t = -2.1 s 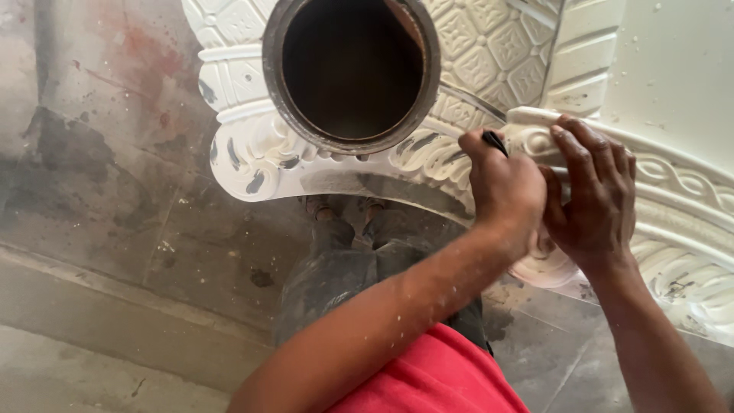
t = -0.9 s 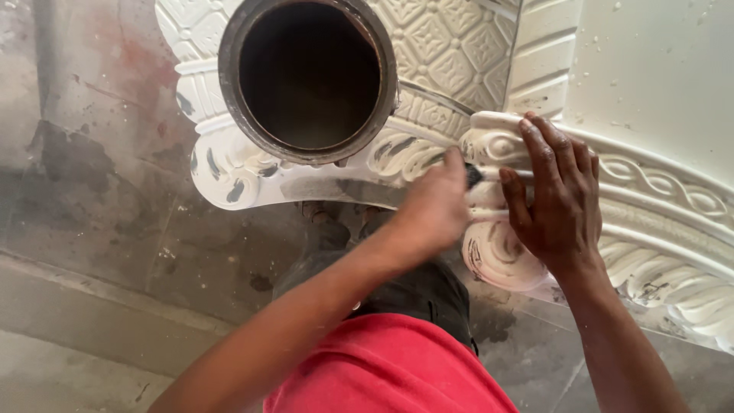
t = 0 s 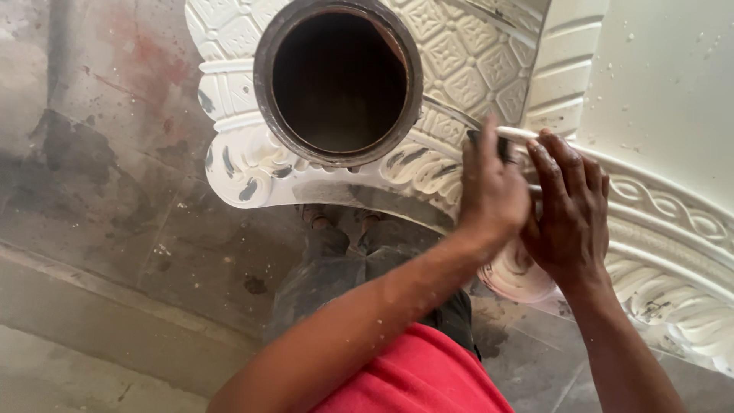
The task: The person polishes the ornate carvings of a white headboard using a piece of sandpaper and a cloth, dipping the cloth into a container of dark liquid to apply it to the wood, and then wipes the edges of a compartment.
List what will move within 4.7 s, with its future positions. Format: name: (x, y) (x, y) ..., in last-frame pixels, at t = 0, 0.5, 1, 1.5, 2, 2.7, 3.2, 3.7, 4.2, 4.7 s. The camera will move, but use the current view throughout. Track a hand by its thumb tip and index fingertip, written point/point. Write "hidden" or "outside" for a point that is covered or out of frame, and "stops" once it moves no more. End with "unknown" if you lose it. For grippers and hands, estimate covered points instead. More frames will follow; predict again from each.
dark folded sandpaper piece: (495, 146) (508, 169) (497, 157) (512, 175) (524, 164) (478, 128) (503, 177) (496, 200) (500, 179) (513, 186)
left hand: (509, 160)/(487, 113) (529, 146)/(496, 126) (501, 173)/(481, 135) (504, 182)/(493, 175) (511, 174)/(508, 165) (450, 147)/(478, 101) (491, 183)/(485, 187) (480, 195)/(474, 195) (494, 183)/(489, 179) (497, 192)/(494, 194)
right hand: (522, 186)/(537, 143) (507, 212)/(535, 152) (517, 201)/(534, 152) (528, 196)/(547, 147) (528, 211)/(555, 158) (596, 7)/outside (594, 2)/outside (592, 21)/(601, 1) (593, 18)/outside (607, 27)/(612, 7)

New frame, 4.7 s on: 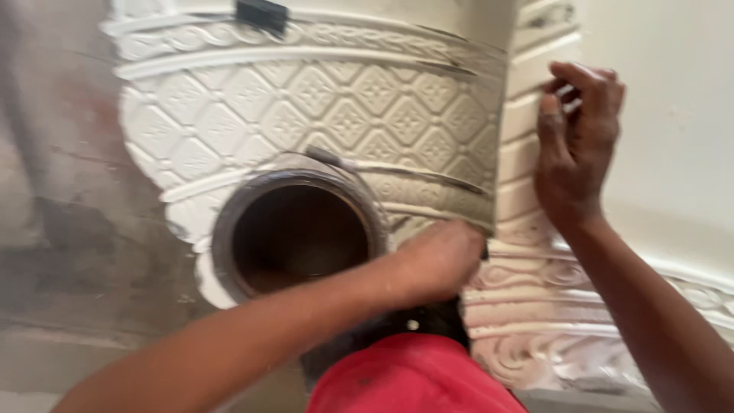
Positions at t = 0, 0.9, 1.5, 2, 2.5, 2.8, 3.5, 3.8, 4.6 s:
dark folded sandpaper piece: (484, 249) (469, 217) (496, 252) (493, 259) (426, 166) (439, 77) (439, 136) hidden hidden
left hand: (468, 260)/(466, 258) (437, 243)/(468, 173) (467, 268)/(467, 263) (469, 261)/(474, 252) (441, 164)/(464, 152) (423, 239)/(383, 156) (446, 235)/(399, 137) (443, 242)/(400, 139) (455, 252)/(377, 131)
right hand: (551, 99)/(553, 76) (548, 105)/(551, 87) (531, 92)/(543, 72) (536, 88)/(554, 54) (434, 180)/(396, 118) (490, 109)/(429, 106) (498, 170)/(427, 156) (510, 120)/(454, 94) outside

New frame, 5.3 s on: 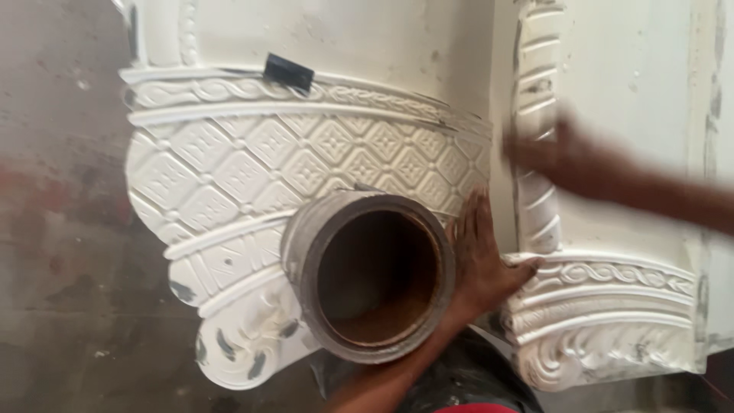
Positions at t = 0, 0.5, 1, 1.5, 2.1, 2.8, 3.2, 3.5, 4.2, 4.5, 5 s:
dark folded sandpaper piece: hidden hidden hidden hidden hidden (562, 14) (547, 59) (537, 91) (516, 155) hidden hidden
left hand: (538, 264)/(486, 189) (539, 247)/(485, 183) (529, 242)/(493, 172) (547, 233)/(502, 167) (552, 237)/(514, 169) (560, 244)/(526, 178) (561, 230)/(525, 167) (550, 218)/(518, 166) (534, 199)/(510, 158) (544, 220)/(535, 183) (435, 212)/(427, 162)
right hand: (539, 148)/(511, 145) (553, 155)/(524, 141) (537, 88)/(512, 77) (547, 118)/(530, 109) (569, 75)/(553, 43) (563, 74)/(543, 39) (577, 59)/(548, 40) (550, 40)/(530, 32) (549, 145)/(507, 133) (525, 109)/(501, 90) (428, 232)/(419, 211)

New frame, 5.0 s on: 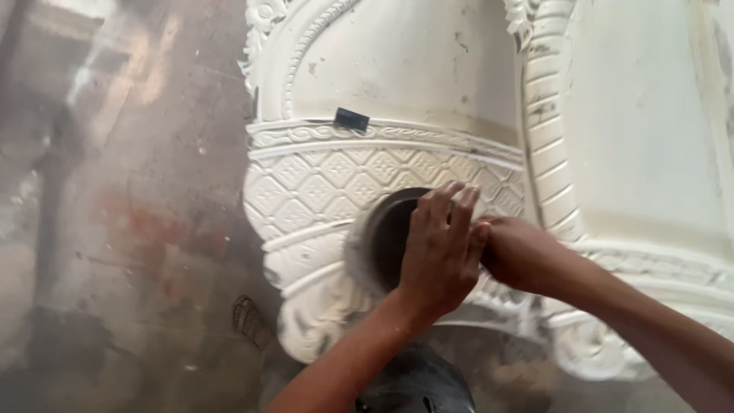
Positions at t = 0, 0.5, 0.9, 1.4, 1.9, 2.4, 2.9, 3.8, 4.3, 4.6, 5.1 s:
dark folded sandpaper piece: hidden hidden hidden hidden (461, 153) (530, 130) (524, 122) (614, 54) (667, 59) (662, 64) outside
white carved compartment lid: (637, 120) (637, 120) (637, 120) (637, 120) (637, 120) (637, 120) (637, 120) (697, 8) outside outside outside
left hand: (485, 224)/(473, 189) (373, 250)/(380, 207) (358, 208)/(375, 169) (389, 96)/(415, 79) (484, 25)/(511, 25) (569, 47)/(603, 39) (556, 56)/(595, 51) (614, 6)/(661, 28) outside/(698, 12) outside/(726, 19) outside
right hand: (474, 246)/(463, 230) (444, 253)/(430, 241) (470, 344)/(462, 296) (393, 295)/(432, 265) (468, 156)/(474, 162) (530, 138)/(529, 144) (521, 121)/(534, 126) (579, 59)/(630, 48) (611, 71)/(670, 57) (604, 77)/(659, 60) outside

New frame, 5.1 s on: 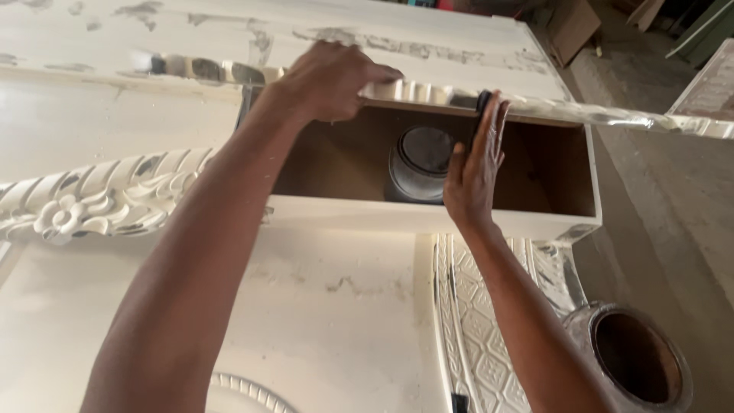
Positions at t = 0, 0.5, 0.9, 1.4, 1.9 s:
dark folded sandpaper piece: (484, 106) (469, 36) (461, 37) (460, 21) (459, 2)
white carved compartment lid: (436, 101) (415, 55) (404, 49) stops
left hand: (345, 98)/(393, 78) (360, 48)/(368, 8) (364, 32)/outside (368, 28)/(346, 19) (364, 13)/(345, 16)
right hand: (458, 137)/(489, 98) (462, 67)/(479, 20) (459, 79)/(474, 32) (452, 70)/(459, 8) (460, 50)/outside

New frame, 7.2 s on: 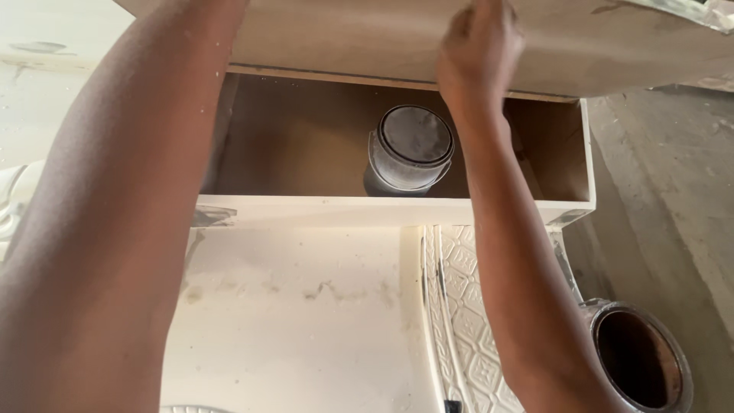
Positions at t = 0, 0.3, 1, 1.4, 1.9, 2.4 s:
dark folded sandpaper piece: hidden (483, 2) outside outside outside hidden
right hand: (477, 43)/outside (478, 53)/outside (491, 49)/outside (483, 53)/outside (478, 82)/outside (498, 61)/outside

